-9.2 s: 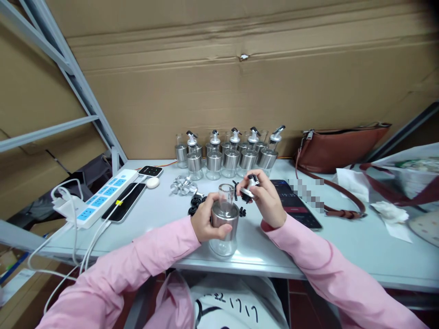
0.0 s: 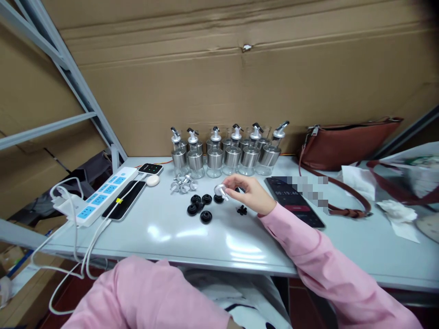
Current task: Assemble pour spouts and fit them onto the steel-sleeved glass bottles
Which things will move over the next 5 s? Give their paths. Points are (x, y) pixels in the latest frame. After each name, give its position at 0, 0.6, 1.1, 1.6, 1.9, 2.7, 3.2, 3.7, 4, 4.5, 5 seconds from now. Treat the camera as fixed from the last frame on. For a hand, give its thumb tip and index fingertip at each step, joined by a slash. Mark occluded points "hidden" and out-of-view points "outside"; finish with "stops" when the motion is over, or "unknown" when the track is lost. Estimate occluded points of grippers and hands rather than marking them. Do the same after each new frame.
silver spout nozzle: (220, 191) (219, 196) (224, 197) (230, 199) (230, 197) (228, 196) (228, 197) (228, 197) (229, 197) (228, 197) (228, 190)
right hand: (224, 191)/(222, 188) (220, 197)/(218, 190) (225, 194)/(221, 189) (232, 197)/(227, 193) (230, 194)/(229, 194) (241, 203)/(239, 204) (239, 202)/(236, 203) (234, 188)/(231, 186) (238, 183)/(236, 181) (236, 184)/(233, 183) (233, 181)/(225, 182)

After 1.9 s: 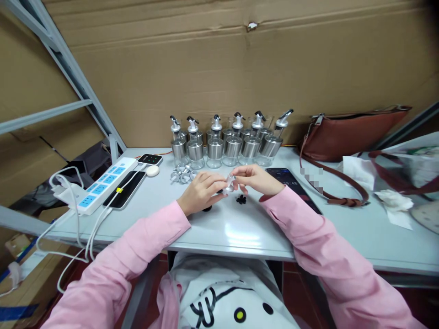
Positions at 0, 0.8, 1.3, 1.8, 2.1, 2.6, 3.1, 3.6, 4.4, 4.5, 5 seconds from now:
silver spout nozzle: (230, 186) (228, 185) (228, 186) (228, 186) (229, 186) (228, 186) (228, 179) (227, 183) (232, 177) stops
left hand: (227, 194)/(228, 187) (228, 197)/(227, 189) (229, 198)/(226, 189) (228, 197)/(228, 188) (226, 195)/(230, 186) (225, 194)/(229, 184) (225, 194)/(230, 183) (226, 194)/(229, 184) (219, 191)/(222, 184) (218, 191)/(221, 188) (217, 190)/(220, 193)
right hand: (230, 183)/(230, 183) (240, 193)/(239, 194) (239, 192)/(236, 193) (234, 177)/(231, 176) (239, 172)/(236, 170) (237, 172)/(234, 172) (234, 170)/(225, 171) (232, 171)/(227, 176) (233, 166)/(227, 172) (233, 165)/(228, 171) (228, 168)/(228, 175)

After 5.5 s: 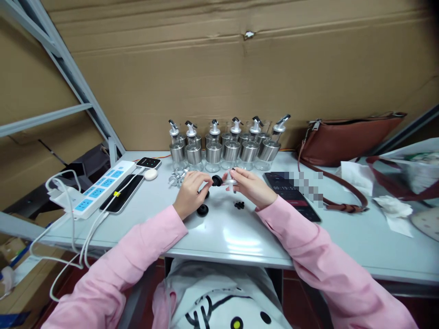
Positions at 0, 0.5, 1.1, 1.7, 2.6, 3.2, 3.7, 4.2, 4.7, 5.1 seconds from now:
silver spout nozzle: (230, 180) (231, 179) (233, 180) (234, 175) (230, 170) (234, 168) (232, 183) (237, 180) (238, 176) (230, 177)
black ribbed stopper: (216, 181) (220, 182) (220, 183) (220, 182) (210, 175) (205, 171) (216, 180) (222, 184) stops
small black plug: hidden hidden hidden hidden hidden hidden (233, 170) (240, 167) (244, 164) hidden
left hand: (211, 182)/(213, 185) (215, 187)/(217, 183) (216, 188)/(219, 183) (214, 188)/(217, 183) (206, 186)/(206, 173) (202, 179)/(206, 179) (212, 186)/(217, 184) (215, 191)/(221, 183) (216, 191)/(218, 191) (217, 192)/(217, 190)
right hand: (229, 171)/(226, 178) (230, 170)/(226, 176) (230, 169)/(227, 175) (235, 165)/(229, 170) (232, 167)/(232, 171) (236, 164)/(235, 168) (229, 174)/(227, 178) (233, 169)/(230, 175) (237, 164)/(232, 168) (233, 168)/(232, 172)

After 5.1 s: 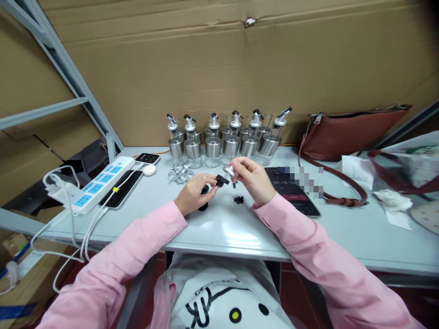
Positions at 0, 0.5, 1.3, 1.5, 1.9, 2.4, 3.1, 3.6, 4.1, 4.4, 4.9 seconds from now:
silver spout nozzle: (229, 172) (224, 179) (222, 183) (221, 180) (220, 176) (217, 178) (216, 178) (216, 180) (214, 184) stops
black ribbed stopper: (222, 181) (222, 185) (219, 188) (218, 184) (216, 180) (215, 183) (216, 182) (216, 184) (214, 189) stops
left hand: (216, 187)/(216, 185) (217, 190)/(222, 174) (213, 193)/(224, 182) (210, 189)/(220, 174) (213, 185)/(217, 174) (212, 188)/(209, 187) (213, 189)/(207, 189) (214, 191)/(207, 192) (212, 196)/(204, 195) stops
right hand: (232, 162)/(231, 167) (223, 171)/(227, 175) (221, 175)/(225, 180) (223, 172)/(226, 178) (221, 180)/(224, 174) (218, 188)/(219, 177) (219, 189)/(219, 178) (219, 191)/(218, 180) (219, 197)/(219, 184) (219, 199)/(222, 186) (220, 199)/(224, 188)

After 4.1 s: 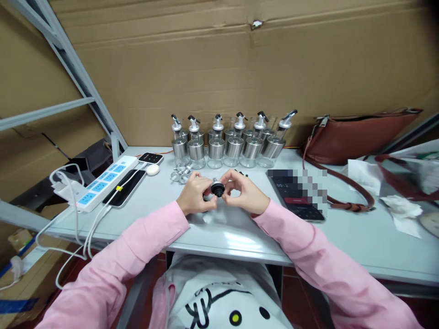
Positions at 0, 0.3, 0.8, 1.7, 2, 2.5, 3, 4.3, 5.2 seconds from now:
silver spout nozzle: (217, 185) (218, 185) (219, 186) (224, 176) (219, 178) (216, 179) (214, 183) (223, 181) (223, 181)
black ribbed stopper: (217, 190) (218, 192) (219, 192) (223, 182) (221, 187) (217, 187) (214, 191) (221, 190) (221, 189)
thin black lever: hidden hidden hidden hidden hidden (228, 190) (228, 178) (225, 170) (225, 172)
left hand: (215, 197)/(207, 195) (215, 198)/(208, 197) (215, 199)/(208, 199) (223, 190)/(222, 178) (222, 191)/(216, 184) (217, 190)/(212, 183) (213, 195)/(211, 188) (218, 195)/(221, 186) (219, 195)/(224, 183)
right hand: (223, 198)/(223, 185) (222, 200)/(225, 187) (223, 200)/(227, 189) (226, 187)/(231, 182) (237, 178)/(232, 179) (233, 193)/(232, 194) (231, 183)/(234, 185) (228, 178)/(236, 179) (227, 179)/(234, 180)

